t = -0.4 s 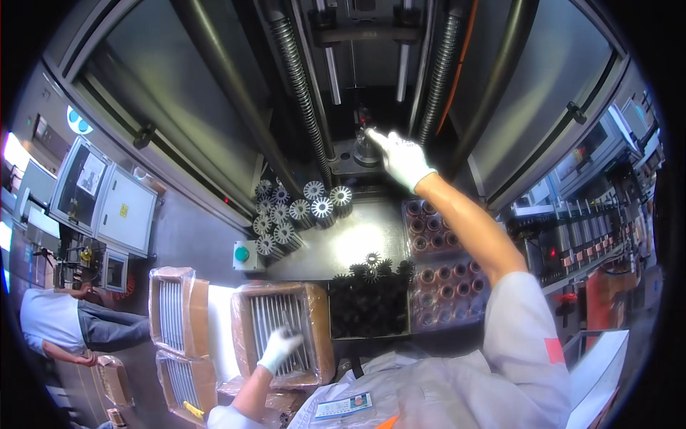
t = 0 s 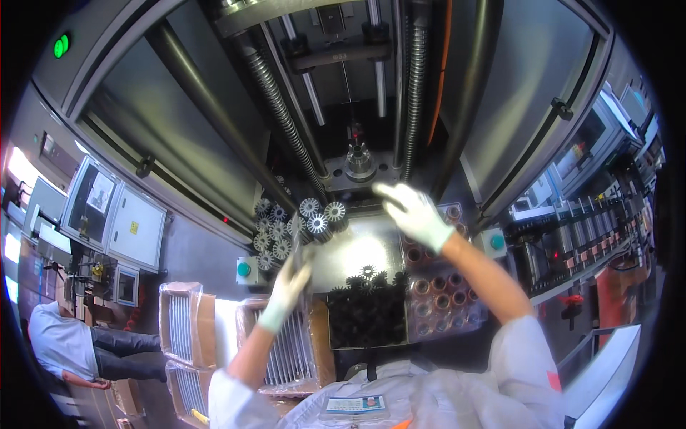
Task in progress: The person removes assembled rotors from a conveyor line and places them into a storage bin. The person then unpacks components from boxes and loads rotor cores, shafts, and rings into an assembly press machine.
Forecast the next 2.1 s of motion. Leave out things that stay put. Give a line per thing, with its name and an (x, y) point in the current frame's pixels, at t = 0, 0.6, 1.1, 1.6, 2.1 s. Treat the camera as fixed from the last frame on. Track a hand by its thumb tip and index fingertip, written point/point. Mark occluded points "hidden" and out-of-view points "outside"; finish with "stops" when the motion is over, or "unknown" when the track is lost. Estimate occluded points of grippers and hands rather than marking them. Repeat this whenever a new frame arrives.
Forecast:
steel rotor shaft: (296, 242) (315, 85) (338, 95) (338, 95) hidden
left hand: (311, 266)/(310, 251) (330, 72)/(322, 89) (462, 221)/(467, 202) (505, 240)/(500, 230) (589, 333)/(595, 327)
right hand: (388, 204)/(377, 187) (483, 301)/(480, 290) (500, 328)/(497, 318) (550, 359)/(549, 352) (593, 331)/(592, 324)

